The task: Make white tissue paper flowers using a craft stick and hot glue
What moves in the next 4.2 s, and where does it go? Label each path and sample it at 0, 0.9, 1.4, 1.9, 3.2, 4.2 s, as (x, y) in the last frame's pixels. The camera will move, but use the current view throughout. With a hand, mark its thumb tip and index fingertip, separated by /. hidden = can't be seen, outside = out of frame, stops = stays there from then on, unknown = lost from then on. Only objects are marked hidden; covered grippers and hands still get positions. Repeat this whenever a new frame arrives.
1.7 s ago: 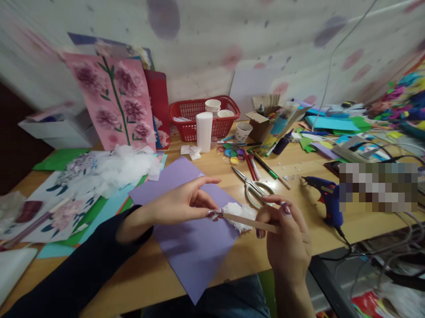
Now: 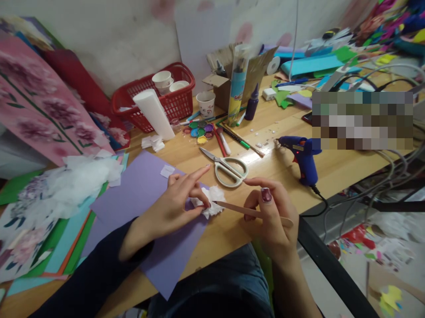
wooden craft stick: (251, 213) (239, 214) (246, 220) (240, 224) (235, 237) (256, 228)
small white tissue square: (167, 171) (167, 171) (167, 171) (169, 173) (191, 216) (188, 213)
left hand: (203, 205)/(209, 167) (179, 192)/(186, 157) (138, 165)/(144, 147) (163, 169)/(163, 171) (184, 214)/(194, 180) (182, 219)/(193, 179)
right hand: (261, 189)/(245, 183) (240, 193)/(229, 182) (257, 191)/(244, 182) (256, 195)/(247, 188) (256, 202)/(240, 195) (275, 197)/(261, 188)

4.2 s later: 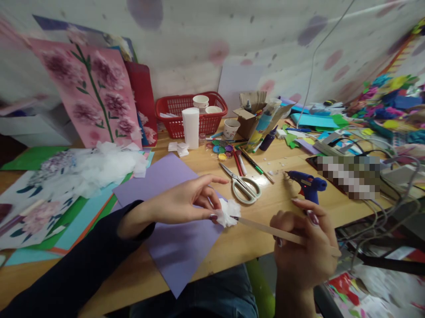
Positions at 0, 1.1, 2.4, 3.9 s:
wooden craft stick: (284, 235) (279, 226) (274, 222) (263, 225)
small white tissue square: (218, 215) (219, 205) (218, 205) (226, 211)
left hand: (219, 217)/(228, 187) (219, 206)/(227, 183) (225, 206)/(239, 184) (224, 210)/(242, 191)
right hand: (301, 213)/(292, 204) (295, 206)/(286, 199) (281, 205)/(271, 198) (263, 211)/(255, 196)

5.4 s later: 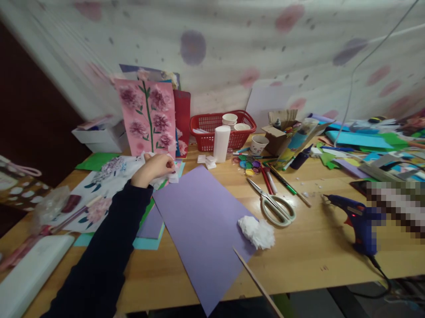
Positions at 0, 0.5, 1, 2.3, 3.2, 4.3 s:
wooden craft stick: hidden hidden (266, 256) (303, 260) (322, 257) (310, 257)
small white tissue square: (173, 177) (181, 171) (187, 164) (241, 230) (244, 233) (252, 235)
left hand: (175, 171)/(172, 171) (182, 165)/(176, 172) (188, 162)/(188, 165) (252, 225)/(241, 239) (243, 235)/(258, 220) (255, 233)/(259, 208)

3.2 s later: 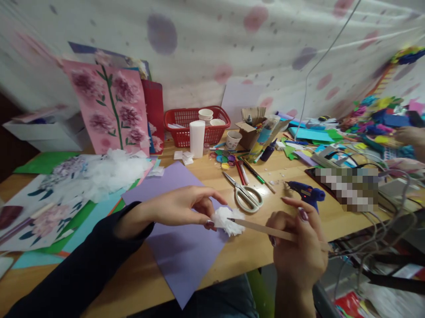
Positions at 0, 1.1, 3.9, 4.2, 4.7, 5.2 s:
wooden craft stick: (278, 233) (269, 235) (279, 219) (284, 223) (293, 234) (275, 231)
small white tissue square: (216, 223) (223, 224) (235, 208) hidden hidden hidden
left hand: (215, 224)/(228, 209) (225, 221)/(230, 198) (221, 205)/(245, 188) (213, 188)/(234, 173) (154, 151)/(170, 149) (215, 207)/(217, 204)
right hand: (298, 211)/(283, 203) (287, 212)/(273, 204) (274, 208)/(267, 198) (287, 206)/(277, 198) (295, 212)/(292, 204) (281, 210)/(274, 201)

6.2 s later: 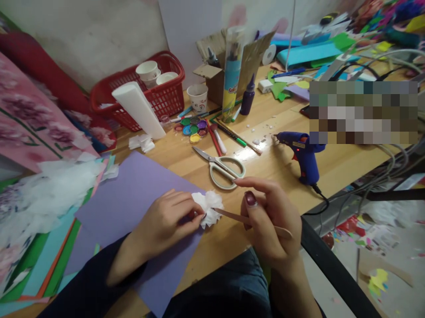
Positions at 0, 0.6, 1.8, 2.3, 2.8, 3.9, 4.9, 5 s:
wooden craft stick: (250, 222) (247, 223) (267, 229) (248, 227) (232, 225) (217, 242) (232, 237) (231, 240)
small white tissue square: hidden hidden hidden (110, 172) (110, 169) (165, 231) (170, 238) (171, 239)
left hand: (201, 213)/(199, 218) (204, 216)/(203, 218) (98, 183)/(94, 174) (100, 171)/(108, 166) (100, 175)/(107, 172) (160, 226)/(170, 239) (161, 241)/(176, 206) (163, 242)/(177, 207)
right hand: (248, 198)/(235, 184) (243, 200)/(230, 186) (271, 191)/(270, 183) unknown

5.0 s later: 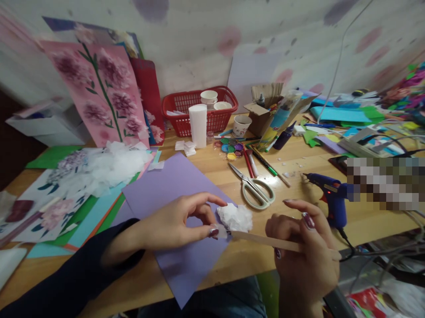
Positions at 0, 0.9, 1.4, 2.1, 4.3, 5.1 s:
wooden craft stick: (283, 244) (280, 246) (294, 233) (290, 230) (287, 226) (287, 246)
small white tissue square: (221, 231) (218, 225) (216, 215) (239, 214) (240, 213) hidden
left hand: (217, 231)/(226, 208) (219, 230)/(225, 198) (215, 215)/(216, 215) (232, 211)/(243, 193) (227, 212)/(250, 203) (138, 144)/(147, 136)
right hand: (301, 214)/(287, 205) (300, 218)/(285, 209) (309, 212)/(297, 204) (295, 214)/(279, 207) (280, 223)/(275, 203) (298, 233)/(284, 219)

